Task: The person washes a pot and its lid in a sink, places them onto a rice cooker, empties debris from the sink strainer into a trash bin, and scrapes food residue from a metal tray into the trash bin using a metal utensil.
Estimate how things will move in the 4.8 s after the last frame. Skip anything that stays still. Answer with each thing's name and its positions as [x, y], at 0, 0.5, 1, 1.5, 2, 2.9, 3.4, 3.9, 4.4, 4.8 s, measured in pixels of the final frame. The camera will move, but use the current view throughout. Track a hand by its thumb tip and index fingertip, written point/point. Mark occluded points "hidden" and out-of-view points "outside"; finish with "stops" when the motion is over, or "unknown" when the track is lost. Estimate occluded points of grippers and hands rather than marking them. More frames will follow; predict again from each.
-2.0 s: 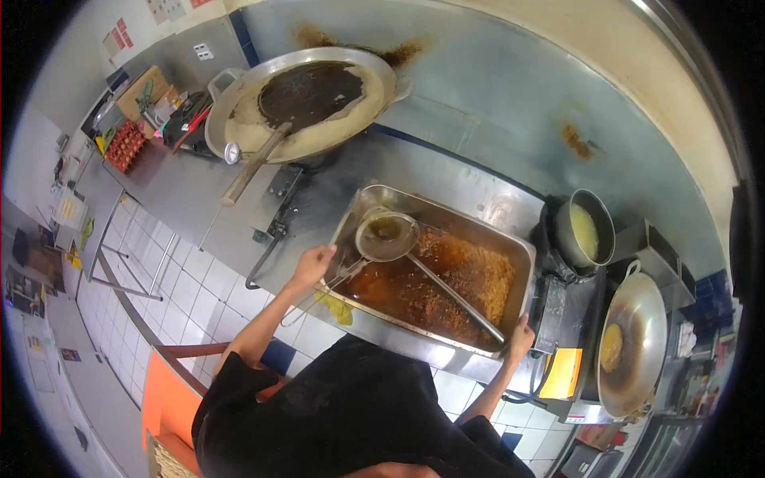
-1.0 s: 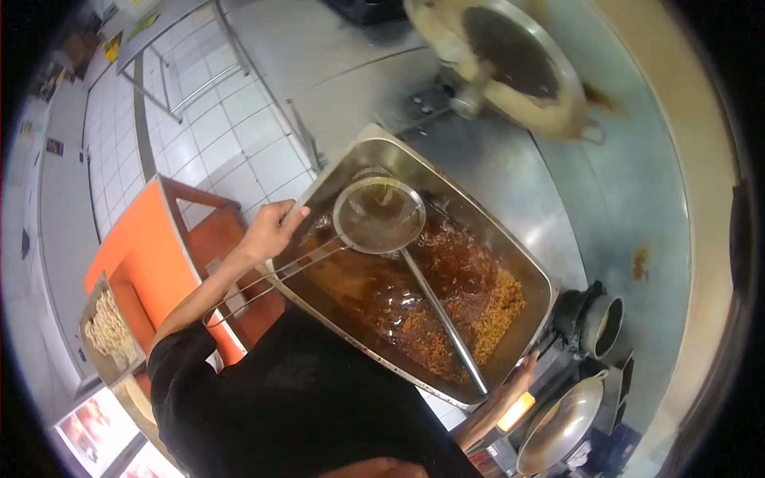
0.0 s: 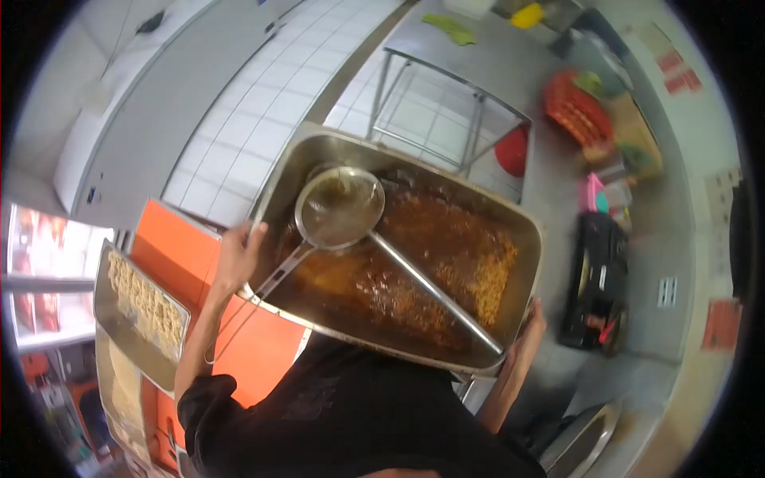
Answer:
rectangular steel tray: [397, 253] [406, 304] [408, 344] [355, 370] [285, 400] [237, 371] [197, 402] [155, 428] [148, 428] [178, 460]
wire mesh strainer: [339, 209] [335, 269] [331, 340] [290, 340] [221, 363] [226, 331] [176, 360] [130, 383] [78, 395] [76, 405]
long-handled metal spatula: [424, 282] [430, 324] [415, 357] [362, 381] [291, 413] [236, 385] [200, 416] [161, 444] [153, 444] outside
left hand: [264, 226]/[256, 243] [247, 294]/[244, 302] [248, 350]/[241, 357] [222, 319]/[213, 325] [170, 320]/[167, 320] [206, 273]/[206, 270] [150, 308]/[152, 298] [101, 331]/[107, 318] [62, 377]/[64, 373] [32, 341]/[34, 333]
right hand: [539, 301]/[526, 297] [534, 317]/[522, 310] [513, 340]/[498, 333] [455, 399]/[444, 389] [378, 454]/[369, 443] [261, 446]/[258, 436] outside/[255, 471] outside outside outside

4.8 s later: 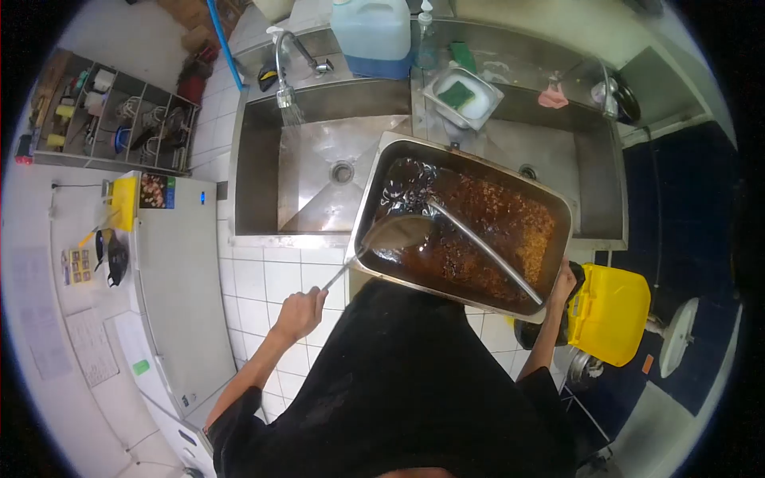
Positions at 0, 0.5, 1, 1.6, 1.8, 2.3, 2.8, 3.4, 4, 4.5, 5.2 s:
rectangular steel tray: [463, 227] [464, 195] [464, 179] [485, 157] [480, 151] [468, 128] [458, 114] [448, 82] [494, 86] [554, 168] [530, 189]
wire mesh strainer: [398, 233] [309, 124] [319, 153] [319, 153] [319, 153] [319, 153] [319, 153] [319, 153] hidden hidden hidden
long-handled metal spatula: [480, 243] [479, 205] [482, 191] [496, 174] [496, 167] [417, 19] [362, 53] [351, 75] [409, 30] [536, 109] [545, 167]
left hand: [323, 294]/[317, 300] [276, 201]/[280, 220] [312, 147]/[309, 151] [477, 154]/[482, 148] [499, 177]/[504, 170] [432, 22]/[427, 29] [336, 44]/[347, 55] [349, 63]/[356, 70] [407, 19]/[406, 31] [544, 108]/[535, 114] [552, 171]/[543, 172]
right hand: [567, 258]/[559, 273] [569, 209]/[560, 214] [564, 196]/[558, 206] [567, 180]/[559, 194] [563, 174]/[554, 188] [556, 145]/[549, 160] [547, 117]/[540, 126] [522, 101]/[523, 119] [550, 132]/[545, 139] [562, 229]/[551, 231] [515, 206]/[515, 211]

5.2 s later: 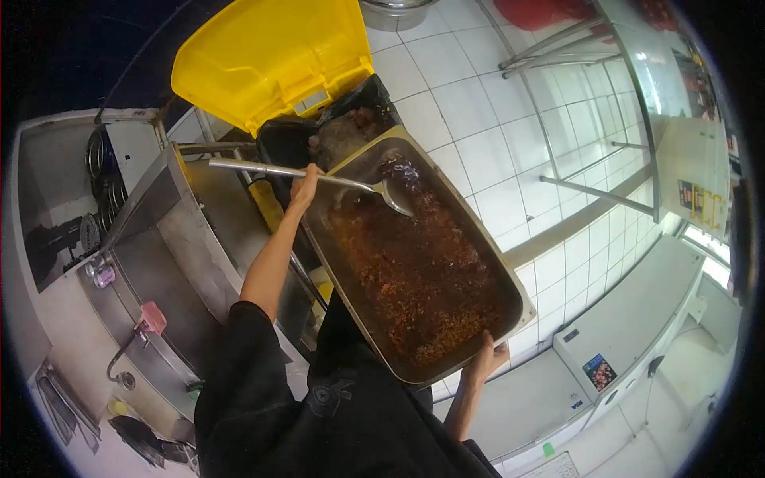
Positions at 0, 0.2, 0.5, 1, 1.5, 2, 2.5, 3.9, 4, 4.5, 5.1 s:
rectangular steel tray: [416, 261] [406, 265] [394, 273] [381, 281] [371, 285] [330, 298] [323, 296] [307, 287] [306, 286] [308, 284] [294, 260]
long-handled metal spatula: [313, 177] [309, 178] [309, 186] [309, 187] [301, 181] [272, 203] [216, 226] [179, 218] [177, 220] [151, 233] [143, 228]
left hand: [315, 165]/[320, 175] [309, 167]/[316, 177] [309, 175]/[318, 186] [308, 176]/[319, 181] [305, 172]/[315, 174] [291, 192]/[300, 204] [223, 204]/[241, 222] [140, 151]/[185, 165] [141, 157]/[182, 175] [133, 223]/[175, 249] [95, 213]/[138, 186]
right hand: [488, 331]/[490, 324] [477, 342]/[482, 332] [457, 358]/[462, 348] [424, 359]/[431, 350] [407, 347]/[414, 346] [394, 331]/[404, 330] [391, 316]/[411, 314] [375, 304]/[401, 308] [375, 302]/[400, 308] [373, 296]/[392, 305] [374, 297]/[402, 280]

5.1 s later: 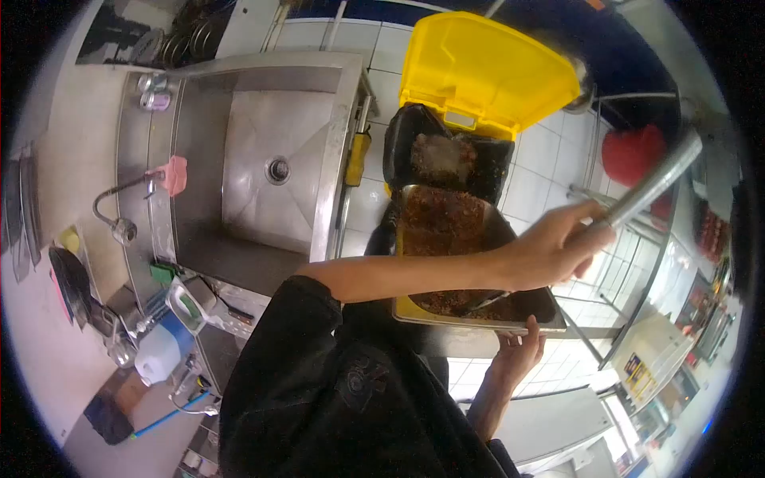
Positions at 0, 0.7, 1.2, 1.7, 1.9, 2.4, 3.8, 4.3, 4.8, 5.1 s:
rectangular steel tray: [464, 257] [495, 288] [502, 285] [508, 289] [510, 292] [510, 292] [519, 287] [514, 284] [518, 291] [516, 292]
long-handled metal spatula: [574, 237] [590, 243] [575, 209] [617, 253] [597, 262] [536, 253] [540, 233] [594, 220] [545, 244] [553, 225]
left hand: [610, 233]/[608, 239] [675, 192]/[671, 150] [621, 113]/[620, 145] [640, 200]/[609, 245] [607, 242]/[580, 262] [535, 250]/[520, 260] [538, 225]/[530, 238] [621, 134]/[612, 179] [545, 237]/[537, 242] [557, 218]/[542, 226]
right hand: [534, 318]/[537, 314] [541, 318]/[542, 320] [547, 315]/[546, 312] [543, 318]/[542, 325] [542, 317]/[540, 326] [547, 318]/[541, 326] [551, 310]/[548, 305] [547, 315]/[545, 310] stops

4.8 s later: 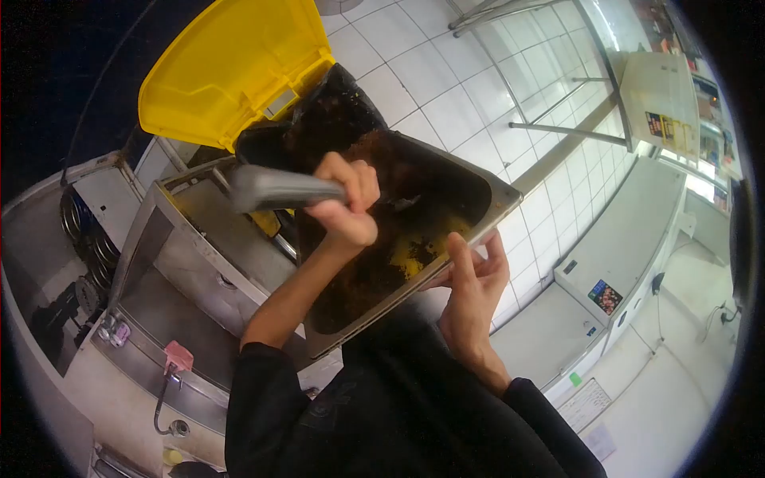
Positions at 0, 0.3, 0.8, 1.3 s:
rectangular steel tray: [397, 239] [394, 243] [381, 238] [379, 237]
long-handled metal spatula: [335, 191] [325, 158] [199, 250] [251, 272]
left hand: [296, 209]/[343, 187] [292, 169]/[336, 161] [78, 204]/[132, 210] [211, 314]/[270, 271]

